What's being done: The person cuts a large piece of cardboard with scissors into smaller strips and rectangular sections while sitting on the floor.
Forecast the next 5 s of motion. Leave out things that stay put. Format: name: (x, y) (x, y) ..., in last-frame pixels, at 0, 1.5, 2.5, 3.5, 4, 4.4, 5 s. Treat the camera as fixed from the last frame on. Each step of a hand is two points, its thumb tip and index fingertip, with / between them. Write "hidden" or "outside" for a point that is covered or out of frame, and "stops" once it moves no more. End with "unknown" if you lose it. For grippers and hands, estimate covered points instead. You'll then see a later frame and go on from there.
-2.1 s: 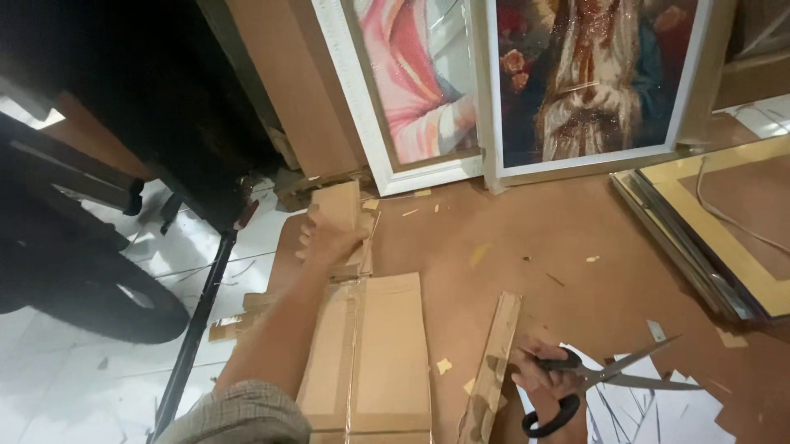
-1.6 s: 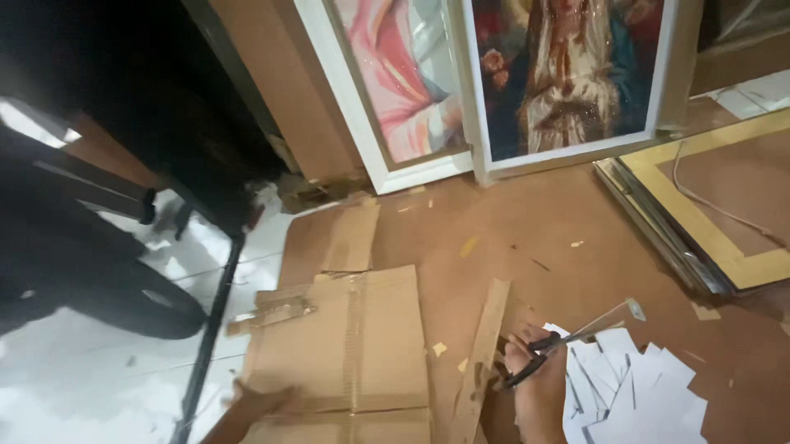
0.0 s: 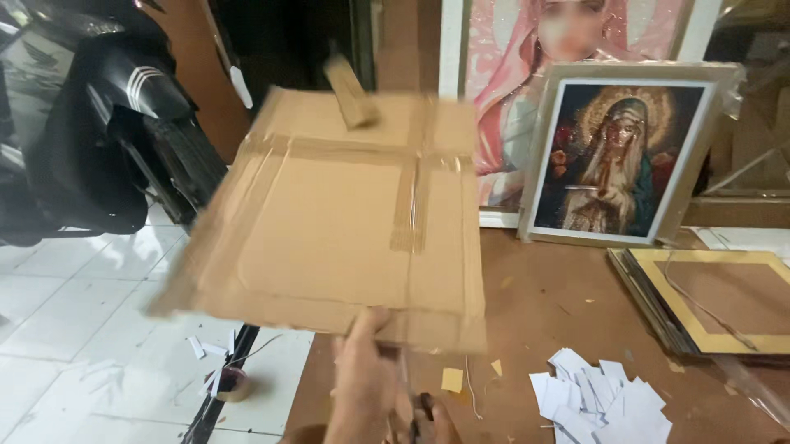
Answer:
black-handled scissors: (415, 407) (503, 440) (519, 441) (520, 437) (501, 422) (505, 434) (496, 400)
large cardboard sheet: (346, 222) (434, 339) (443, 355) (451, 351) (431, 352) (441, 345) (433, 348)
left hand: (376, 365)/(391, 313) (482, 393)/(480, 395) (498, 420)/(503, 421) (494, 406)/(488, 410) (482, 409)/(480, 407) (477, 407)/(468, 397) (483, 405)/(484, 410)
right hand: (426, 393)/(414, 405) outside (501, 416)/outside (507, 408)/outside (485, 412)/(505, 438) (500, 419)/outside (482, 397)/(504, 438)

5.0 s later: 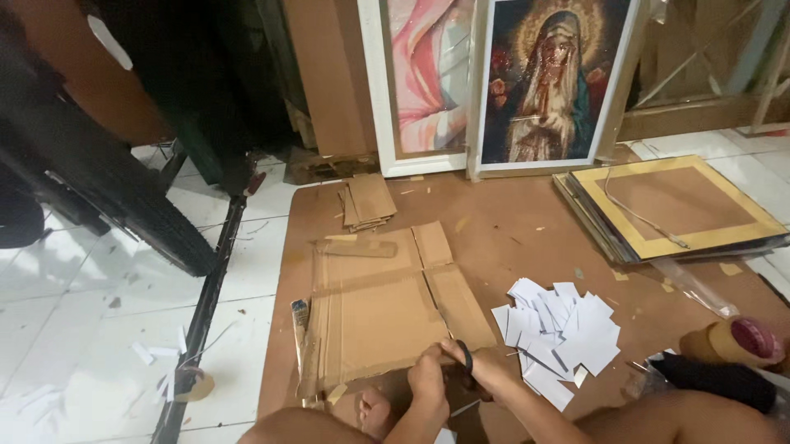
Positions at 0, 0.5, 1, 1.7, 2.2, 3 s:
black-handled scissors: (453, 339) (458, 335) (452, 325) (446, 322) (447, 295) (437, 282)
right hand: (439, 340)/(465, 372) (443, 332)/(442, 350) (437, 325)/(463, 354) (426, 318)/(441, 350) (440, 285)/(420, 305) (425, 271)/(413, 290)

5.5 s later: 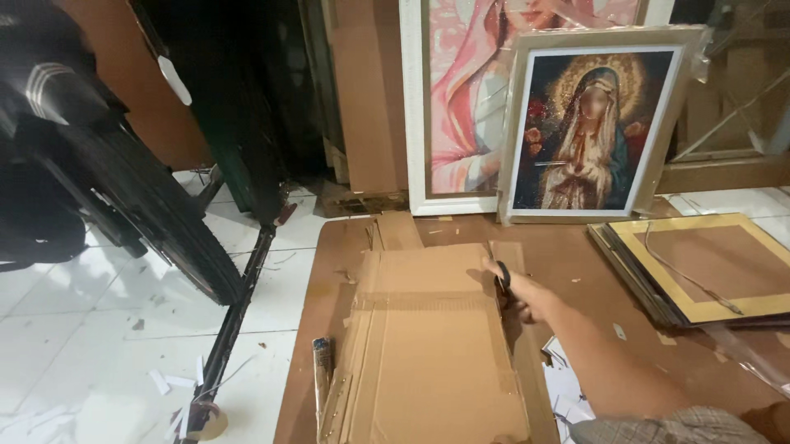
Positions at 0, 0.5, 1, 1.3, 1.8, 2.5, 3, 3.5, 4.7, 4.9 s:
black-handled scissors: (499, 274) (508, 311) (525, 363) (528, 401) (517, 394) (508, 404) (510, 407) (510, 410) (520, 383) (523, 378)
large cardboard sheet: hidden (366, 345) (347, 364) (351, 351) stops
printed cardboard strip: (526, 339) (526, 339) (526, 339) (490, 324) (469, 318) (487, 350) (485, 362) (492, 372) (505, 416) (505, 416)
right hand: (478, 258)/(498, 294) (494, 319)/(506, 336) (512, 392)/(538, 364) (502, 434)/(510, 373) (515, 425)/(521, 426) (505, 430)/(529, 438) (502, 424)/(530, 439) (500, 423)/(520, 443) (513, 398)/(522, 421) (516, 394)/(521, 419)

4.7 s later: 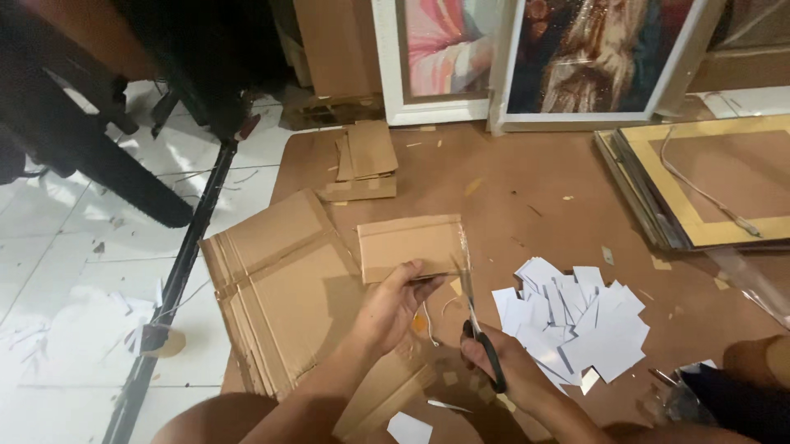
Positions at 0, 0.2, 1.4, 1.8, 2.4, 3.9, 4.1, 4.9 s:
black-handled scissors: (474, 321) (479, 315) (482, 314) (487, 309) (506, 303) (468, 335) stops
plain cardboard rectangle with taped edge: (411, 247) (414, 253) (422, 262) (427, 267) (444, 280) (409, 255) (408, 254) (417, 266)
left hand: (417, 262)/(427, 264) (423, 270)/(429, 269) (430, 280)/(440, 280) (437, 285)/(446, 290) (454, 299)/(468, 304) (424, 260)/(413, 245) (424, 258)/(414, 243) (433, 269)/(424, 252)
right hand: (463, 336)/(473, 358) (467, 332)/(472, 356) (473, 325)/(473, 360) (470, 319)/(495, 355) (492, 307)/(499, 350) (457, 358)/(466, 377) (456, 353)/(482, 375) (456, 349)/(492, 372)

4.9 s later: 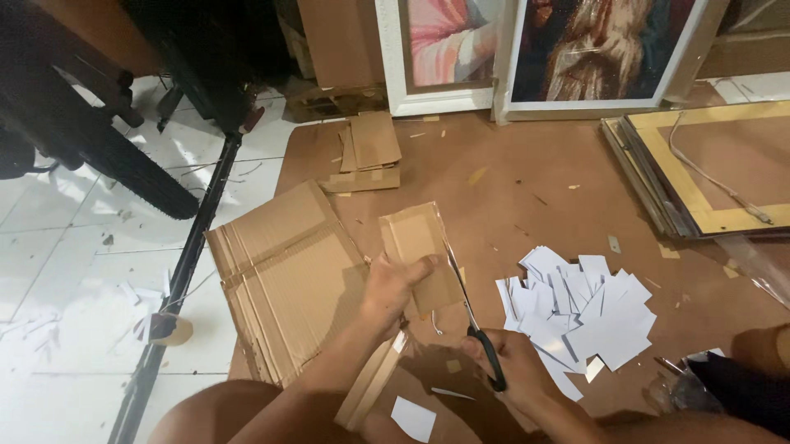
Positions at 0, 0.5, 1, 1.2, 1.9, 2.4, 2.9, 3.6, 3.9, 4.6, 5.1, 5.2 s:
black-handled scissors: (473, 322) (481, 320) (501, 311) (494, 309) (497, 331) (488, 336) (490, 322) (503, 305) (550, 287) (545, 289) (564, 290) (517, 307)
printed cardboard strip: (372, 380) (372, 380) (372, 380) (372, 380) (372, 380) (367, 363) (348, 346) (343, 333) (406, 303) (436, 273) (408, 231) (409, 227)
plain cardboard rectangle with taped edge: (421, 257) (438, 273) (459, 294) (457, 298) (443, 386) stops
left hand: (436, 258)/(427, 242) (457, 279)/(449, 263) (479, 297)/(475, 284) (476, 299)/(472, 285) (437, 286)/(408, 258) (364, 322)/(370, 310) (436, 299)/(436, 297) (352, 318)/(347, 259) (391, 298)/(401, 255) (412, 265)/(409, 252) (392, 243)/(403, 267) (391, 242)/(399, 273)
right hand: (461, 339)/(496, 362) (468, 329)/(483, 366) (488, 312)/(478, 344) (485, 314)/(498, 348) (481, 341)/(505, 373) (479, 373)/(490, 354) (542, 332)/(481, 389) (471, 318)/(475, 333) (508, 304)/(499, 292) (484, 316)/(491, 287) (511, 294)/(513, 293) (485, 318)/(476, 322)

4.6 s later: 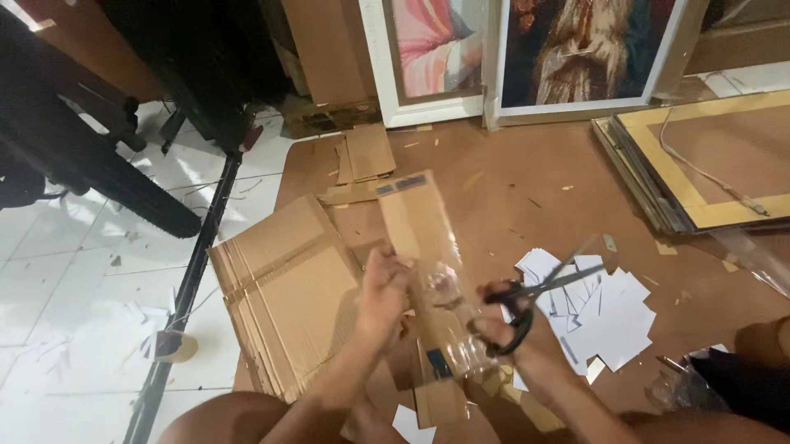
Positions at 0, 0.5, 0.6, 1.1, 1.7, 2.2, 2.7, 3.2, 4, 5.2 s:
black-handled scissors: (539, 289) (559, 289) (514, 308) (464, 319) (457, 320) (446, 331) (436, 336) (460, 320) (464, 343) (461, 339)
printed cardboard strip: (432, 277) (401, 237) (402, 233) (433, 251) (428, 265) (410, 290) (374, 290) (384, 257) (389, 308) (393, 315)
left hand: (408, 270)/(404, 257) (386, 249)/(398, 273) (384, 248)/(394, 279) (416, 263)/(426, 262) (418, 277)/(426, 286) (411, 300)/(414, 293) (398, 303)/(400, 294) (383, 283)/(355, 264) (368, 308)/(356, 299) (385, 313)/(379, 303)
right hand: (479, 318)/(487, 289) (507, 295)/(510, 294) (483, 320)/(475, 324) (454, 335)/(458, 360) (446, 327)/(462, 364) (437, 332)/(448, 372) (431, 337)/(449, 369) (453, 341)/(453, 358) (468, 376)/(486, 384) (458, 362)/(491, 373)

